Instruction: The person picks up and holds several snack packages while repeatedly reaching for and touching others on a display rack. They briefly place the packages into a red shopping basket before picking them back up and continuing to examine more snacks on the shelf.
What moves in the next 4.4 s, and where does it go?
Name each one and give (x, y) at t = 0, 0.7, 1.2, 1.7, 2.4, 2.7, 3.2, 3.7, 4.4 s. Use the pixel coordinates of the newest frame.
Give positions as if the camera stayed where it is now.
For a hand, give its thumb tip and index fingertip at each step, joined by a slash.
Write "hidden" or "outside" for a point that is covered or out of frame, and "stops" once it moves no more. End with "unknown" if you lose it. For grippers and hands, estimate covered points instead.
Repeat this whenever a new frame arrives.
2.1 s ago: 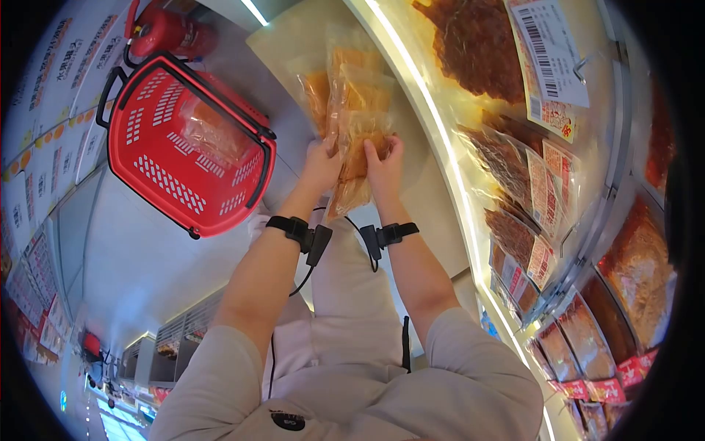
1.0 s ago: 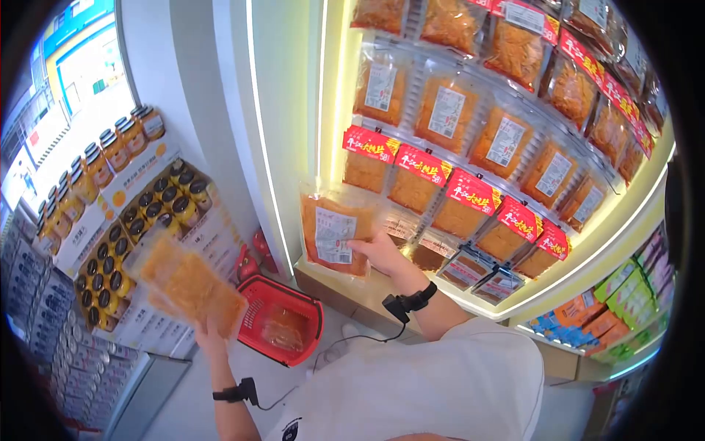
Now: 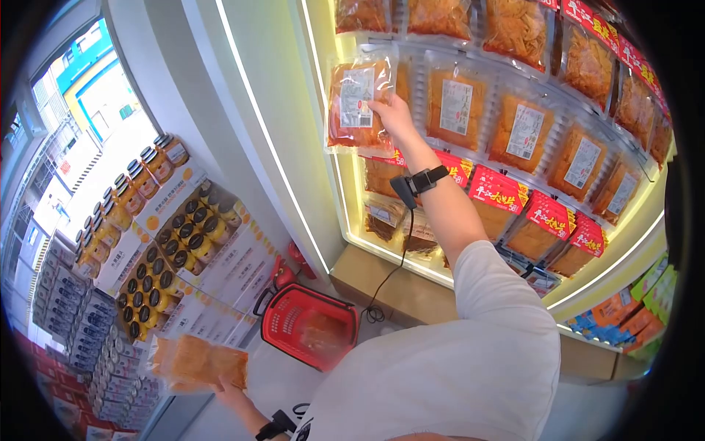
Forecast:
orange snack pack with white label: (359, 105) (382, 92) stops
orange snack pack with white label: (205, 365) (221, 320) (240, 288) (273, 256) (321, 251) (377, 245) (467, 124) stops
orange snack pack with white label: hidden hidden hidden hidden hidden (307, 252) (330, 269) (318, 276) (321, 275)
left hand: (219, 376)/(214, 373) (234, 344)/(230, 339) (249, 322)/(250, 321) (283, 292)/(280, 284) (298, 287)/(315, 291) (279, 280)/(298, 285) (294, 292)/(309, 303) (285, 301)/(300, 313) (286, 300)/(302, 316)
right hand: (370, 103)/(371, 97) (383, 99)/(388, 104) (394, 98)/(403, 102) (333, 292)/(320, 271) (365, 280)/(352, 264) (402, 256)/(400, 239) (455, 161)/(457, 150) (451, 154)/(456, 145) (448, 147)/(448, 140)

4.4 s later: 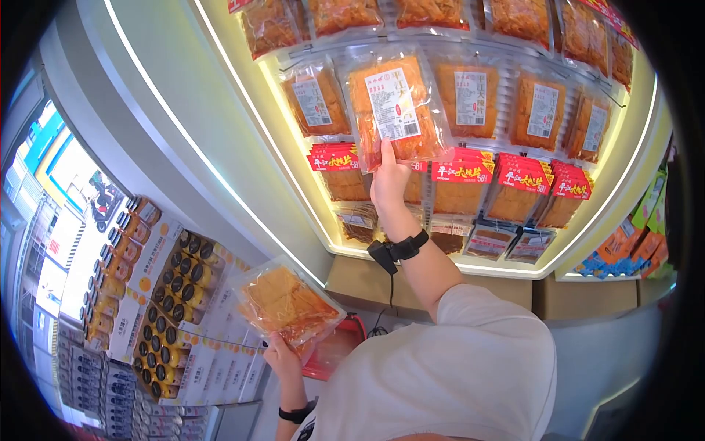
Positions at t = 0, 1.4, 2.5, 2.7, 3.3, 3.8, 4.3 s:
orange snack pack with white label: (289, 305) (454, 163) (479, 107) (471, 105) stops
orange snack pack with white label: hidden (291, 275) (297, 290) (295, 295) (290, 301) (279, 303) (360, 299)
left hand: (272, 333)/(292, 344) (304, 309)/(308, 297) (307, 319)/(310, 310) (307, 324)/(309, 314) (301, 325)/(304, 317) (298, 329)/(295, 317) (384, 360)/(364, 320)
right hand: (386, 141)/(386, 133) (462, 210)/(464, 194) (477, 133)/(475, 127) (462, 150)/(453, 153) (368, 96)/(367, 66) (343, 238)/(324, 205) (398, 313)/(393, 292)

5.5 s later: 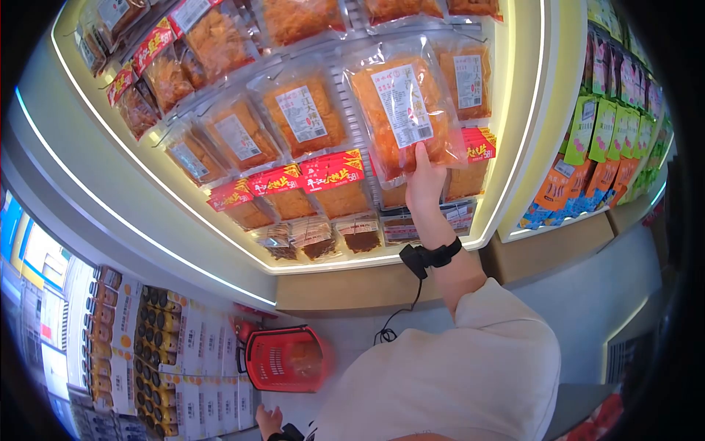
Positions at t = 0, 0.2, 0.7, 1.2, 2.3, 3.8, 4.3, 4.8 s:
orange snack pack with white label: (404, 108) (396, 98) (389, 91) stops
left hand: (267, 409)/(263, 405) (272, 409)/(266, 408) (276, 409)/(270, 406) (263, 409)/(263, 411) (300, 370)/(304, 374) (309, 357)/(306, 368) (311, 360)/(310, 368) (302, 357)/(305, 359)
right hand: (420, 144)/(425, 134) (410, 130)/(412, 122) (411, 136)/(402, 140) (411, 186)/(404, 189) (297, 360)/(293, 351) (304, 348)/(301, 343) stops

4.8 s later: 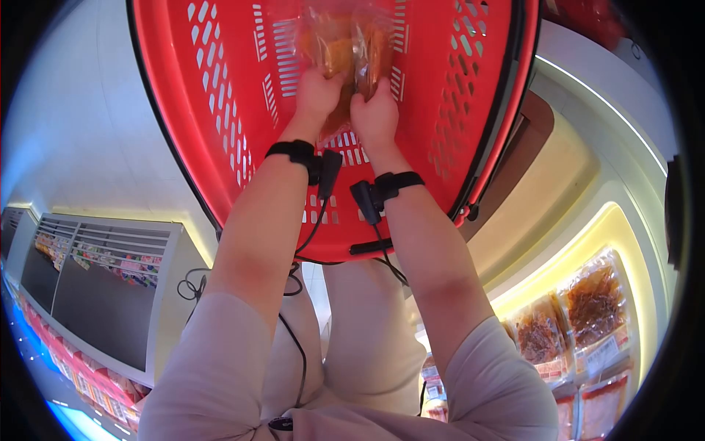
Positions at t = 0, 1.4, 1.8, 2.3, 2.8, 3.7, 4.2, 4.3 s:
orange snack pack with white label: (369, 57) outside outside outside outside outside stops
left hand: (346, 74)/(335, 72) outside outside outside outside outside outside outside
right hand: (360, 95)/(376, 84) outside outside outside outside outside outside outside

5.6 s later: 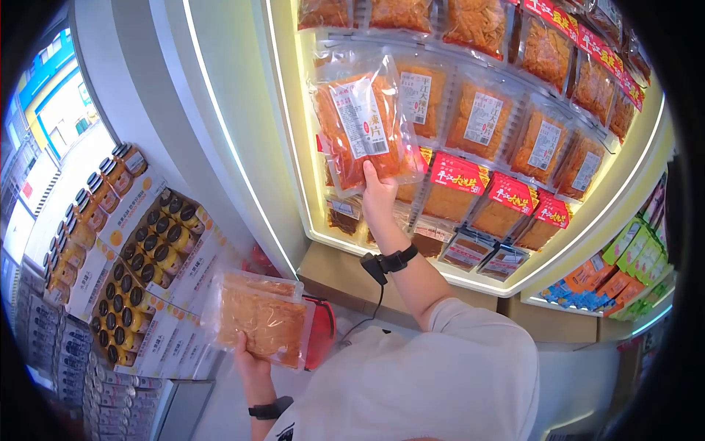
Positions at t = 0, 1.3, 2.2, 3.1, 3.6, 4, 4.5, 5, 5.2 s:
orange snack pack with white label: (361, 119) (333, 101) (339, 88) stops
orange snack pack with white label: (262, 324) hidden (223, 295) (345, 186) (428, 113) (420, 114) (415, 98) stops
orange snack pack with white label: hidden hidden hidden (254, 276) (263, 273) (258, 271) (254, 263) (267, 260) (277, 280)
right hand: (369, 163)/(366, 160) (329, 130)/(331, 125) (287, 317)/(253, 294) (389, 203)/(386, 185) (417, 155)/(417, 148) (404, 154)/(409, 147) (363, 181)/(360, 179) (310, 314)/(280, 292) (323, 315)/(301, 312)

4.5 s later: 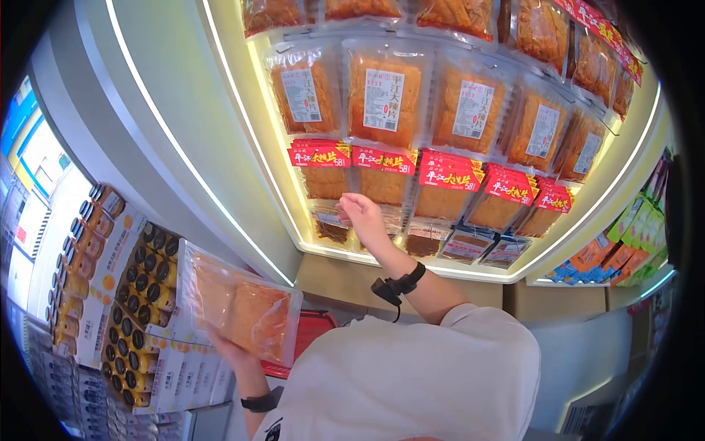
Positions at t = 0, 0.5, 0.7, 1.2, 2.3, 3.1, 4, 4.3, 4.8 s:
orange snack pack with white label: (240, 305) (250, 310) (264, 329) (466, 192) (501, 130) (471, 114) stops
orange snack pack with white label: hidden hidden hidden (238, 325) (236, 325) (255, 333) (375, 336) (434, 350) (484, 263)
orange snack pack with white label: hidden hidden hidden (290, 346) (284, 348) (308, 355) hidden hidden (438, 318)
left hand: (207, 326)/(216, 305) (220, 332)/(228, 311) (227, 350)/(235, 326) (220, 358)/(239, 352) (220, 355)/(235, 359) (258, 366)/(258, 357) (385, 344)/(382, 328) (424, 324)/(406, 302) (433, 319)/(404, 296)
right hand: (341, 203)/(339, 198) (304, 359)/(268, 346) (317, 361)/(293, 362) (491, 267)/(497, 237) (513, 181)/(514, 175) (408, 243)/(409, 235) (411, 380)/(392, 344) (458, 370)/(437, 337) (510, 280)/(500, 267)

